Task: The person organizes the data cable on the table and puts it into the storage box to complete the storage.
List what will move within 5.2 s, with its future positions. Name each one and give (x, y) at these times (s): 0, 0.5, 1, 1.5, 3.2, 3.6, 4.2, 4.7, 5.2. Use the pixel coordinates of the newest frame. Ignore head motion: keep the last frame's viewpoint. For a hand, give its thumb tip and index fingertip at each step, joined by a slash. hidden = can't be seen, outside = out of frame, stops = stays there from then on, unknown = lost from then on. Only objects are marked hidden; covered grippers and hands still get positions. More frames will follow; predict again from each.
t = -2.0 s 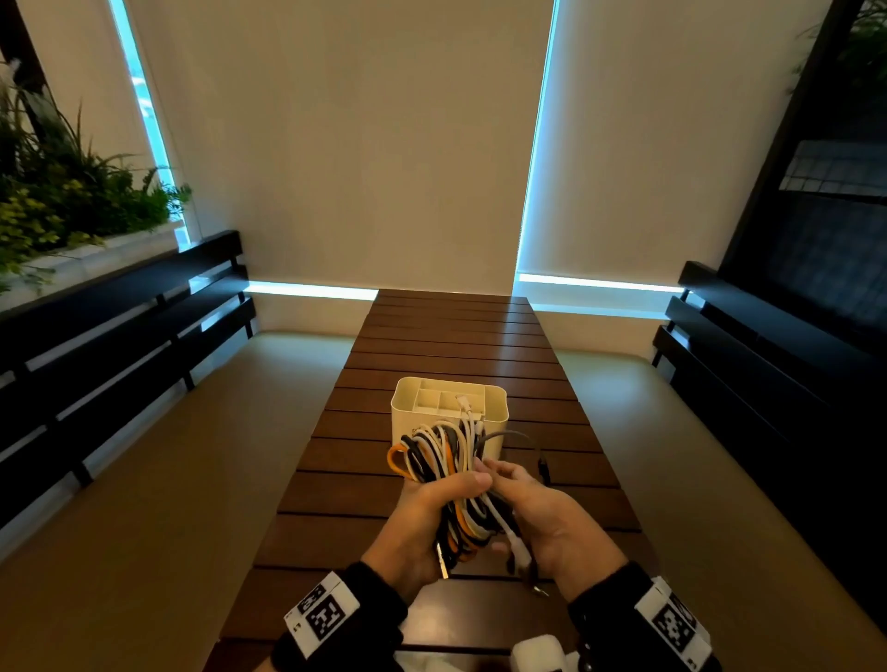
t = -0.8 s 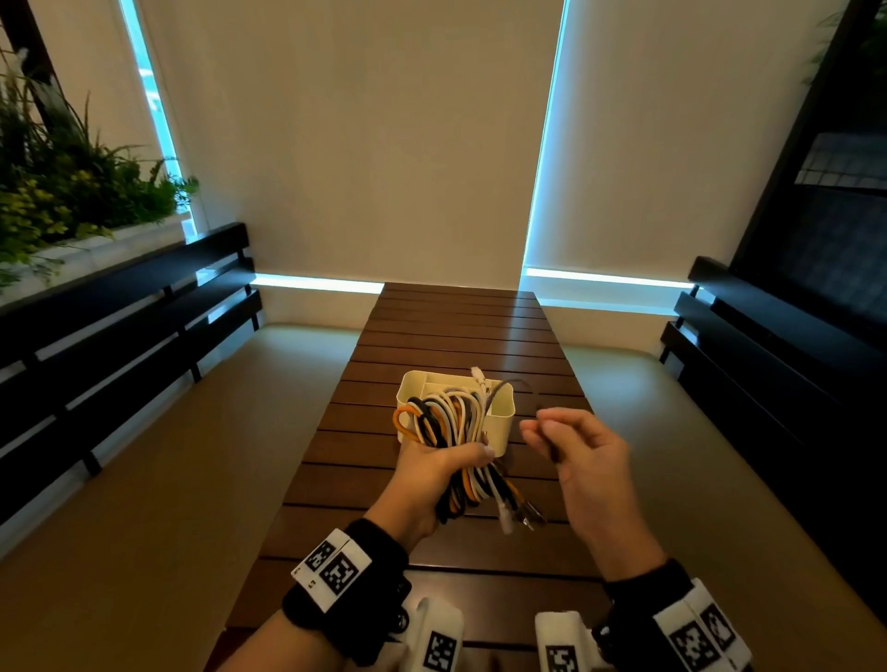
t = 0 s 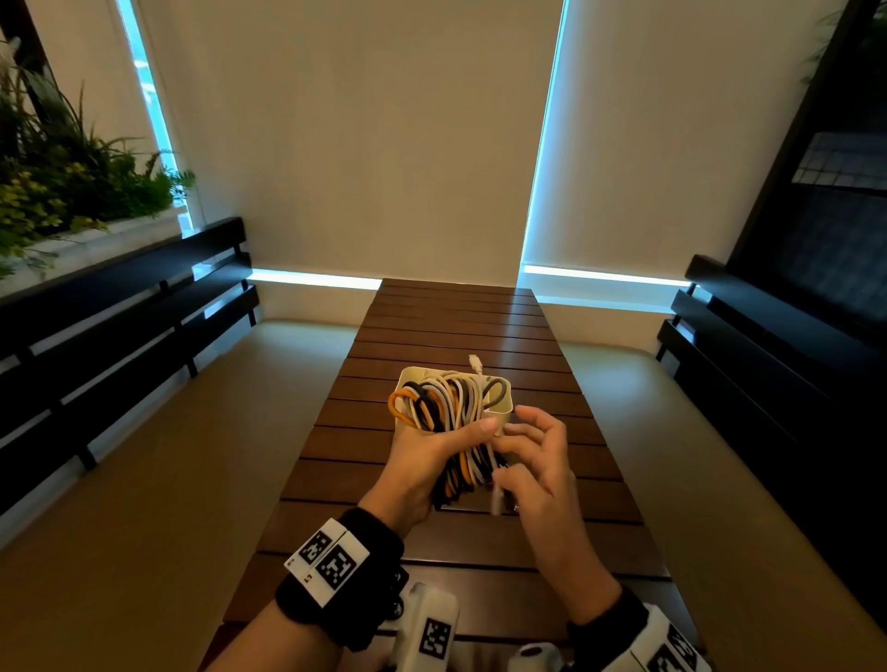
bundle of data cables: (452, 435) (442, 439) (442, 442) (452, 463) (474, 498) (472, 489) (480, 494) (468, 483) (476, 492)
left hand: (494, 423)/(483, 395) (476, 439)/(471, 415) (470, 438)/(464, 415) (478, 461)/(477, 424) (511, 510)/(509, 461) (516, 494)/(507, 448) (504, 534)/(492, 398) (509, 507)/(512, 455) (514, 507)/(508, 451)
right hand: (488, 469)/(499, 412) (468, 504)/(485, 407) (508, 457)/(447, 512) (516, 444)/(490, 437) unknown

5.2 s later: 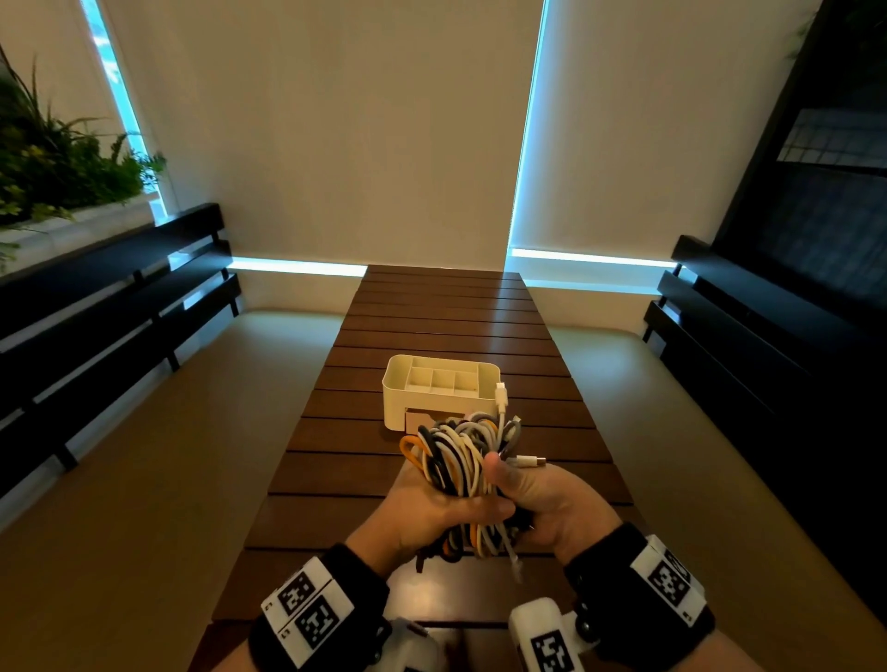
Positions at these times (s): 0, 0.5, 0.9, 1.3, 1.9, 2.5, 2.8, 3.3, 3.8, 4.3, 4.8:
bundle of data cables: (467, 485) (452, 480) (456, 475) (435, 473) (422, 468) (424, 475) (439, 471) (441, 464) (442, 465) (445, 471) (443, 485)
cream storage box with compartments: (442, 391) (442, 391) (442, 391) (442, 391) (443, 385) (454, 466) (459, 499) stops
small pink drawer: (424, 418) (424, 418) (424, 418) (424, 418) (438, 418) (446, 490) (453, 547) (459, 543) (469, 586) (469, 609) (469, 609)
left hand: (507, 499)/(499, 441) (499, 480)/(482, 448) (489, 474)/(486, 455) (461, 467)/(451, 455) (451, 465)/(439, 447) (454, 486)/(439, 455) (463, 485)/(458, 471) (467, 473)/(456, 467) (466, 474)/(457, 469) (471, 480)/(472, 459) (474, 491)/(473, 467)
right hand: (503, 482)/(441, 475) (475, 455)/(516, 372) (497, 423)/(473, 396) (517, 382)/(494, 394) (474, 407)/(473, 408) (500, 485)/(495, 482) (518, 518)/(515, 481) (462, 566)/(463, 543) (478, 636)/(469, 619) (516, 472)/(521, 429) (522, 444)/(515, 427)

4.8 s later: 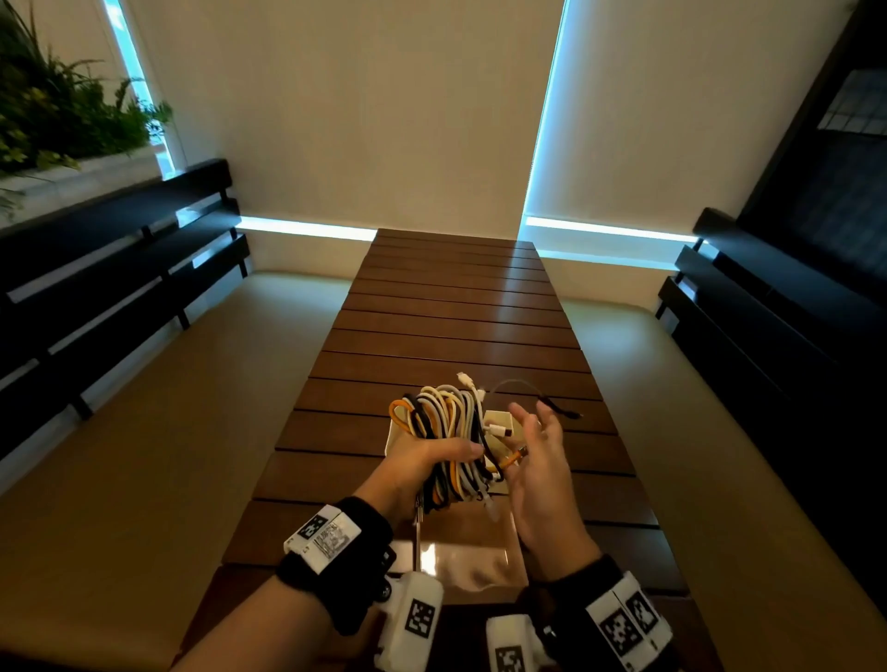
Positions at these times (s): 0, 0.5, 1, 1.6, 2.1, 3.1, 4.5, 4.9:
bundle of data cables: (448, 445) (461, 477) (454, 465) (453, 468) (455, 476) (466, 493) (474, 509) (482, 518)
left hand: (478, 452)/(478, 429) (495, 487)/(492, 457) (482, 465)/(489, 446) (482, 468)/(487, 444) (487, 473)/(491, 451) (509, 485)/(498, 466) (488, 466)/(500, 467) (473, 453)/(494, 458)
right hand: (529, 408)/(522, 392) (493, 433)/(490, 388) (499, 440)/(494, 441) (488, 455)/(477, 433) (467, 465)/(477, 455) (447, 545)/(486, 405) (488, 486)/(479, 468) (453, 501)/(468, 465)

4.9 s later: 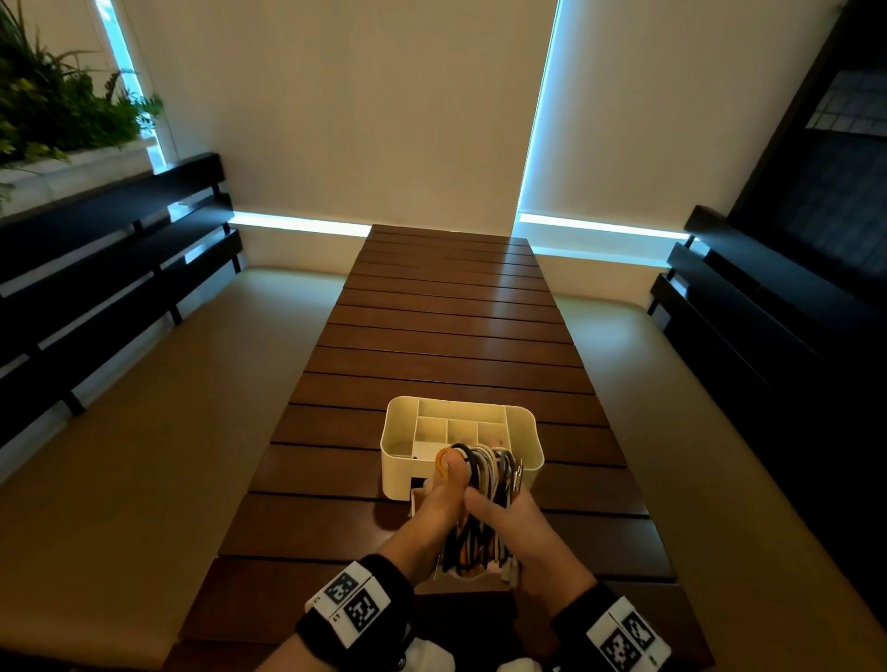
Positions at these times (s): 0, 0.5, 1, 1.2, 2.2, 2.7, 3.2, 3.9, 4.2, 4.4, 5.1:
bundle of data cables: (477, 507) (493, 498) (479, 496) (447, 510) (447, 546) (464, 549) (465, 557) (465, 557) (463, 557) (463, 560) (461, 551)
left hand: (468, 443)/(488, 450) (463, 425)/(468, 439) (431, 536)/(428, 499) (455, 556)/(430, 485) (438, 570)/(442, 495) (463, 573)/(453, 514) (453, 576)/(477, 508) (458, 562)/(458, 526) (456, 559)/(454, 532) (445, 564)/(450, 515) (453, 574)/(449, 549)
right hand: (448, 491)/(463, 456) (468, 497)/(473, 466) (458, 516)/(471, 445) (437, 532)/(436, 455) (422, 592)/(427, 505) (473, 574)/(463, 490) (462, 577)/(463, 524) (475, 583)/(468, 530) (468, 581)/(469, 538) (468, 611)/(456, 547) (469, 562)/(465, 511)

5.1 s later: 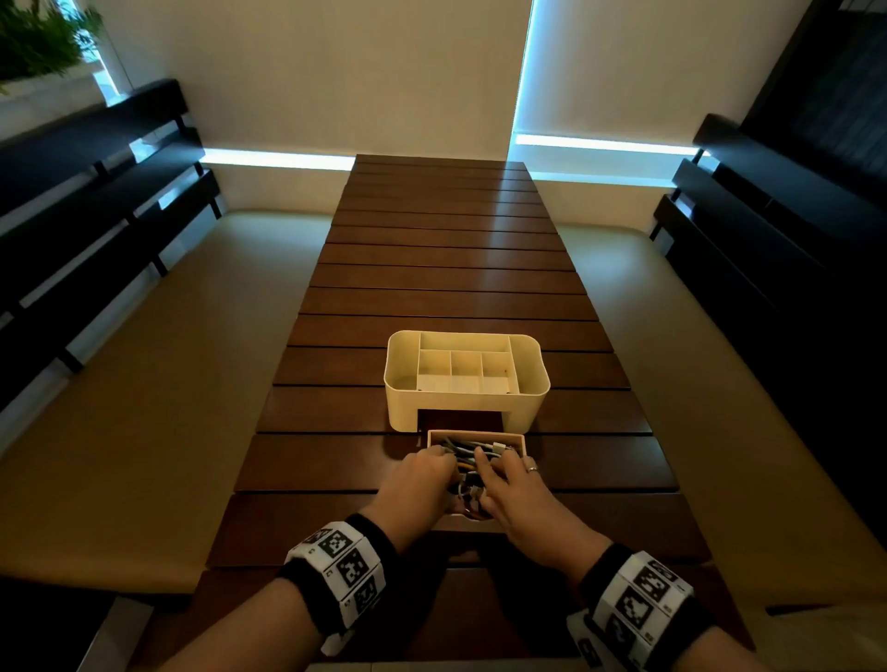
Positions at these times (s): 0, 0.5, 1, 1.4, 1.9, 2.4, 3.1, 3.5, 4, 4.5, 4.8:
cream storage box with compartments: (467, 378) (467, 378) (467, 378) (467, 378) (467, 378) (467, 378) (466, 390) (473, 394) (476, 419) (468, 427) (468, 428)
small pink drawer: (475, 482) (475, 482) (475, 482) (475, 482) (475, 482) (479, 482) (475, 471) (476, 467) (491, 481) (484, 483) (474, 464)
left hand: (465, 495)/(459, 473) (455, 537)/(446, 528) (463, 514)/(462, 493) (477, 557)/(482, 559) (481, 552)/(484, 534) (461, 542)/(475, 496) (460, 507)/(470, 480) (466, 508)/(475, 470) (454, 539)/(466, 495) (444, 540)/(463, 500) (457, 498)/(459, 443)
right hand: (480, 483)/(474, 437) (489, 503)/(479, 493) (488, 571)/(486, 541) (480, 559)/(480, 519) (486, 528)/(498, 494) (504, 422)/(503, 397) (510, 423)/(488, 357) (520, 429)/(497, 365) (515, 476)/(503, 384) (494, 478)/(497, 390) (497, 477)/(494, 392)

